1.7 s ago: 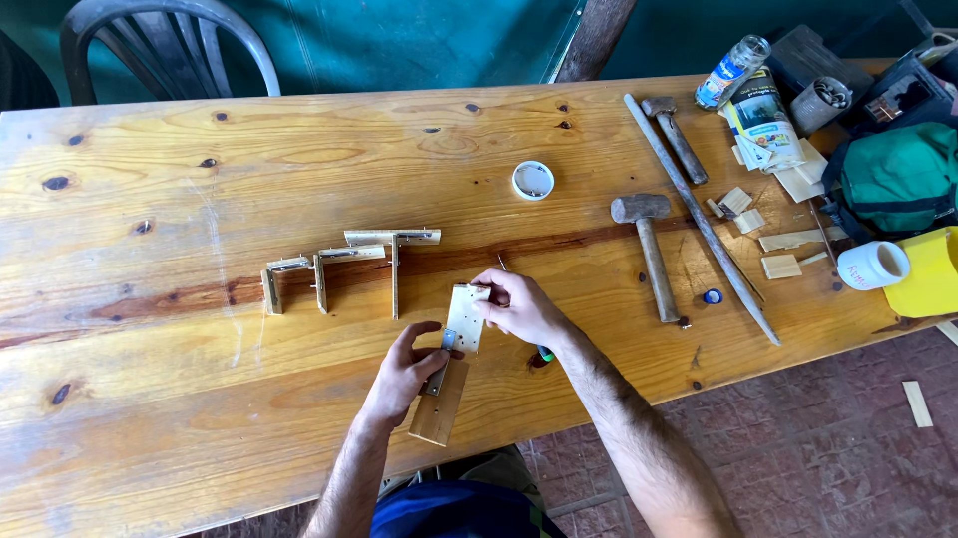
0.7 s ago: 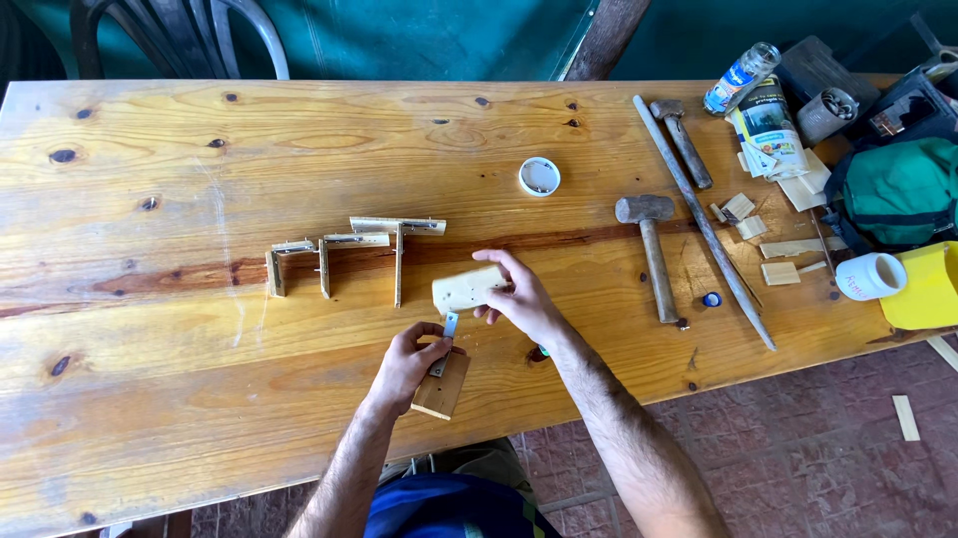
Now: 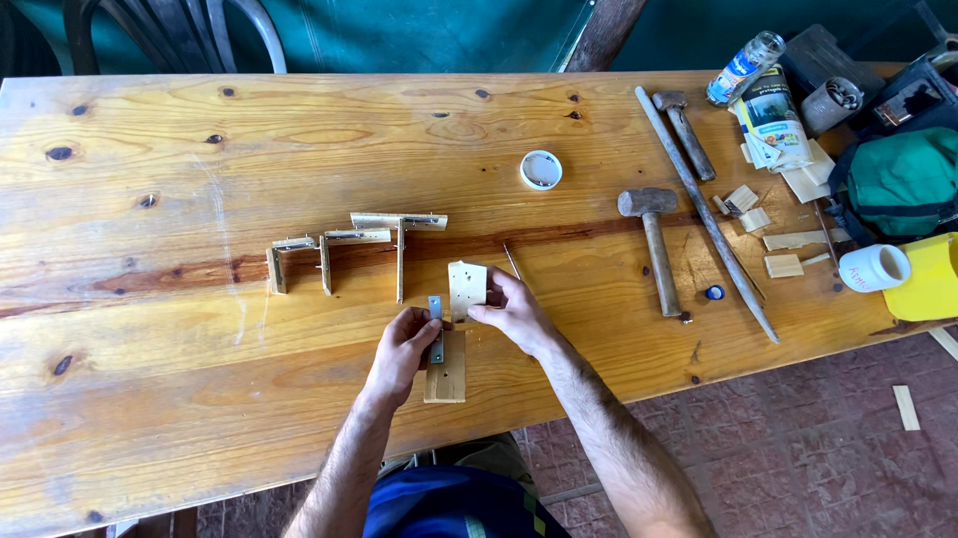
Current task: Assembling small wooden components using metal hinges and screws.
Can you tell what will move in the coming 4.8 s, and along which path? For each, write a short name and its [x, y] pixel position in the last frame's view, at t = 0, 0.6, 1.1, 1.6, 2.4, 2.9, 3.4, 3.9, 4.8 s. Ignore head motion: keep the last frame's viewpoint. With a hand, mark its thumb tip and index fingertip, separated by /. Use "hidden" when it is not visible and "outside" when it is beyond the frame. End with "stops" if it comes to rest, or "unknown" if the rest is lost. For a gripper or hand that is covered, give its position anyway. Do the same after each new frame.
pale wooden slat with drilled holes: [467, 290] [456, 307] [453, 308] [460, 310] [463, 313] [465, 314] [466, 312] [466, 317] [466, 324]
left hand: [439, 321]/[439, 321] [437, 318]/[426, 320] [437, 333]/[430, 324] [442, 329]/[438, 317] [448, 332]/[445, 323] [451, 332]/[447, 325] [451, 330]/[447, 324] [435, 315]/[439, 322] [450, 339]/[452, 337]
right hand: [464, 310]/[464, 278] [461, 311]/[457, 299] [449, 309]/[449, 304] [454, 305]/[453, 302] [463, 297]/[457, 301] [456, 296]/[455, 300] [457, 295]/[454, 299] [459, 299]/[455, 303] [458, 308]/[457, 314]

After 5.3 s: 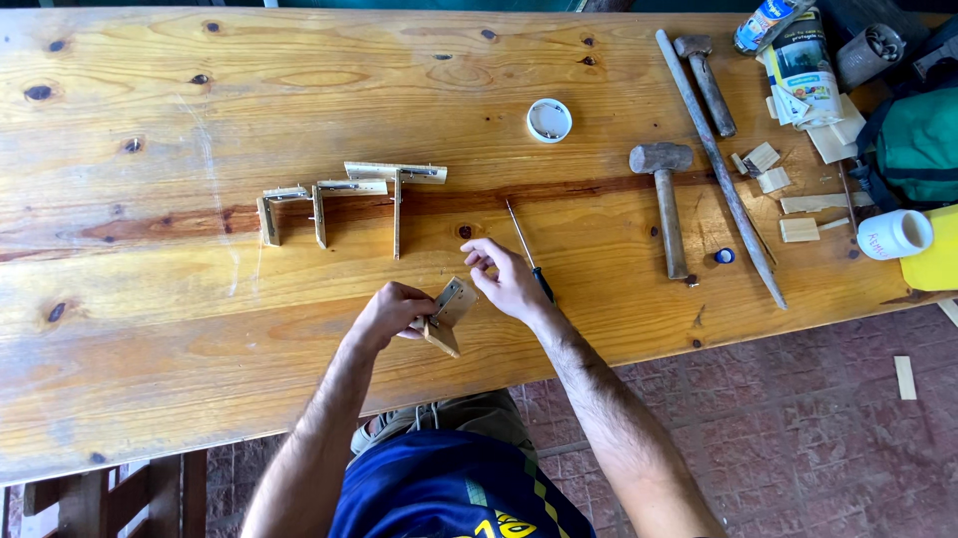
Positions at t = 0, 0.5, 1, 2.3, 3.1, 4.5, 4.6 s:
brown wooden slat with metal bracket: [440, 336] [429, 336] [427, 323] [435, 295] [437, 298] [423, 310] [425, 312]
left hand: [438, 310]/[437, 305] [429, 311]/[430, 307] [434, 293]/[439, 290] [443, 314]/[440, 274] [444, 318]/[442, 275] [452, 320]/[438, 285] [454, 320]/[441, 286]
right hand: [471, 273]/[463, 251] [456, 298]/[454, 285] [459, 296]/[462, 284] [471, 288]/[473, 276] [472, 285]/[472, 274] [494, 318]/[483, 272] [493, 318]/[482, 272]

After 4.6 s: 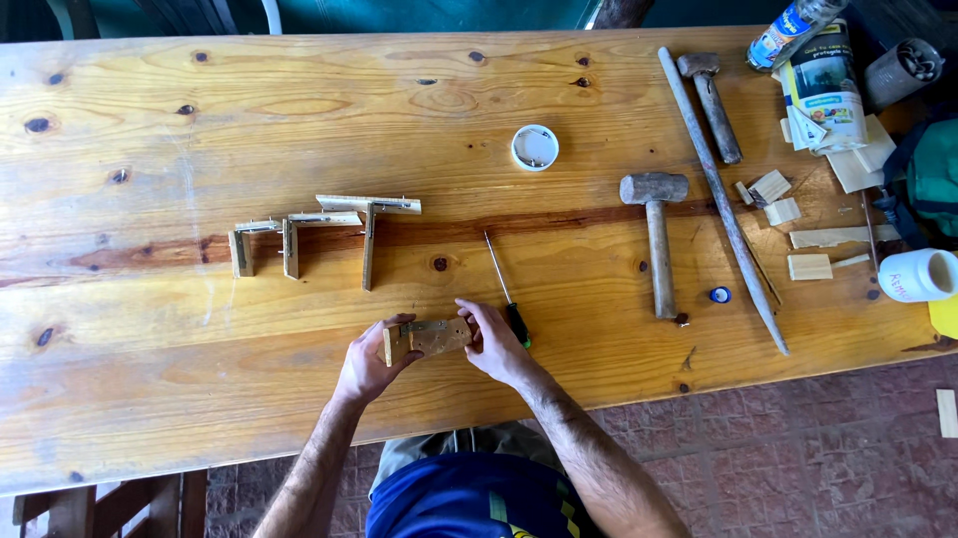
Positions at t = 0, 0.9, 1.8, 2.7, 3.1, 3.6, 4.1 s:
brown wooden slat with metal bracket: [395, 344] [393, 343] [399, 337] [425, 333] stops
left hand: [423, 353]/[411, 318] [420, 349]/[407, 315] [428, 346]/[412, 308] [441, 348]/[430, 309] stops
right hand: [469, 349]/[457, 302] [467, 349]/[460, 302] [461, 319]/[461, 300] [463, 336]/[460, 301] [464, 314]/[461, 305] stops

